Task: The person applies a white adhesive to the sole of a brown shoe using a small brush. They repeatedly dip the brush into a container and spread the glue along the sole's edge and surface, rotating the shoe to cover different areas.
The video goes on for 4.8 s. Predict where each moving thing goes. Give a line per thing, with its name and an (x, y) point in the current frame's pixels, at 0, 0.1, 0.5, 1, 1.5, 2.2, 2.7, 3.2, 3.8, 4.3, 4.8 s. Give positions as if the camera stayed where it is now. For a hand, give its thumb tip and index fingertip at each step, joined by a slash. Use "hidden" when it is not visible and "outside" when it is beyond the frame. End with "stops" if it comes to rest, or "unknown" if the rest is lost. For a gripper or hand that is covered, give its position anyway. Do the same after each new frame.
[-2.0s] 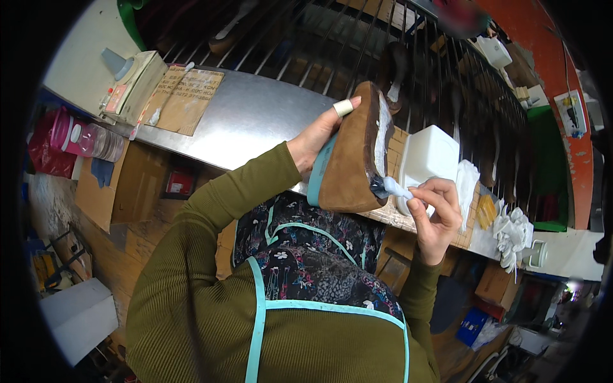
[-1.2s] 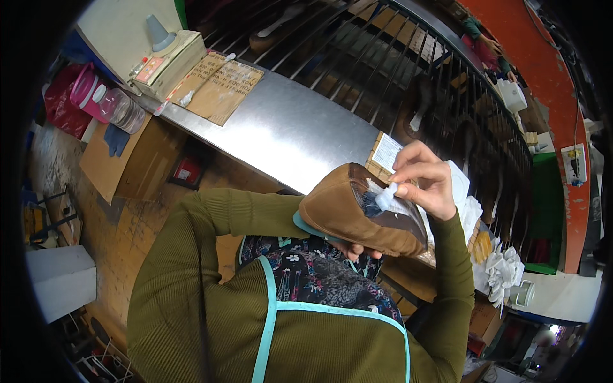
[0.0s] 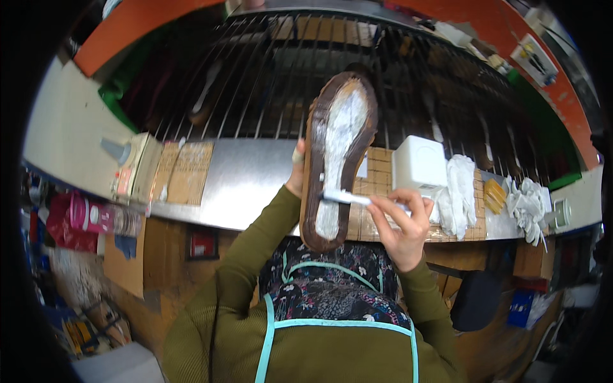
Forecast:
brown suede shoe on a teal last: (337, 158) (342, 162) (334, 164) (342, 176) (324, 173) (341, 242) (346, 248) (347, 251) (317, 171) (321, 157) (320, 162)
small white glue brush: (356, 199) (374, 159) (402, 153) (385, 170) (423, 189) (417, 206) (415, 233) (419, 228) (437, 223) (435, 228) (435, 228)
left hand: (295, 138)/(344, 131) (300, 147)/(344, 137) (295, 157)/(332, 139) (309, 159)/(350, 153) (327, 175)/(349, 176) (340, 250)/(326, 267) (344, 259)/(328, 278) (346, 258)/(326, 280) (307, 158)/(338, 169) (298, 140)/(324, 141) (290, 141)/(321, 141)
right hand: (370, 207)/(377, 198) (383, 172)/(390, 164) (399, 170)/(409, 160) (390, 190)/(396, 179) (426, 204)/(429, 201) (434, 198)/(429, 188) (428, 222)/(421, 212) (431, 223)/(425, 212) (439, 229)/(443, 227) (458, 180)/(465, 181) (463, 198)/(465, 192)

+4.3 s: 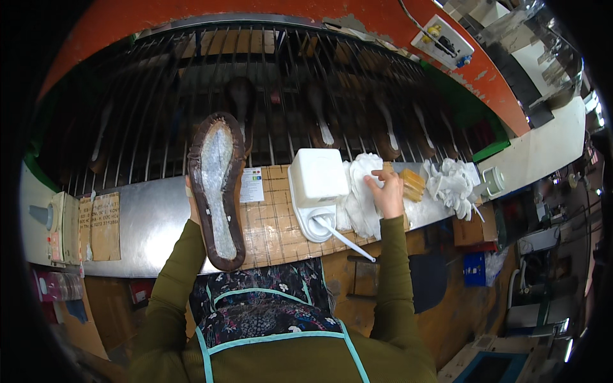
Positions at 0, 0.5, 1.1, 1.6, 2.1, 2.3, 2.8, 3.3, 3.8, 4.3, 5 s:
brown suede shoe on a teal last: (216, 187) (217, 192) (220, 190) (222, 195) (226, 195) (228, 195) (241, 200) (255, 205) (268, 209) (256, 208) (242, 203)
small white glue brush: (343, 238) (343, 238) (343, 238) (343, 238) (343, 238) (343, 238) (338, 233) (345, 232) (343, 207) (285, 234) (271, 252)
small white filler pad: hidden (382, 194) (282, 291) (215, 155) (217, 139) (225, 138) (243, 141) (261, 145) (280, 148) (260, 141) (241, 134)
left hand: (191, 175)/(218, 169) (183, 178)/(215, 169) (181, 184)/(219, 159) (181, 189)/(225, 164) (187, 188)/(228, 169) (188, 186)/(229, 167) unknown
right hand: (366, 180)/(373, 178) (374, 196)/(375, 191) (289, 280)/(284, 276) (215, 159)/(219, 149) (217, 143)/(228, 133) (224, 154)/(247, 119) (339, 239)/(345, 228) (356, 234)/(353, 238) (358, 217)/(365, 210) (306, 236)/(308, 227) (292, 251)/(293, 240)

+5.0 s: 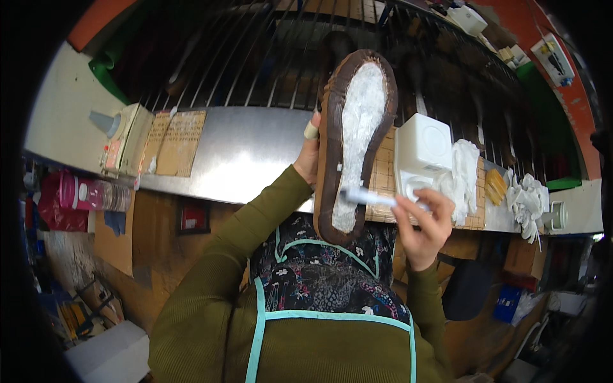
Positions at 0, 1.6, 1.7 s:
brown suede shoe on a teal last: (352, 146) (248, 67) (246, 69)
small white glue brush: (376, 199) (371, 145) (370, 139)
left hand: (313, 108)/(360, 113) (227, 89)/(239, 79) (223, 88)/(236, 80)
right hand: (393, 206)/(400, 194) (381, 164)/(369, 169) (382, 155)/(370, 164)

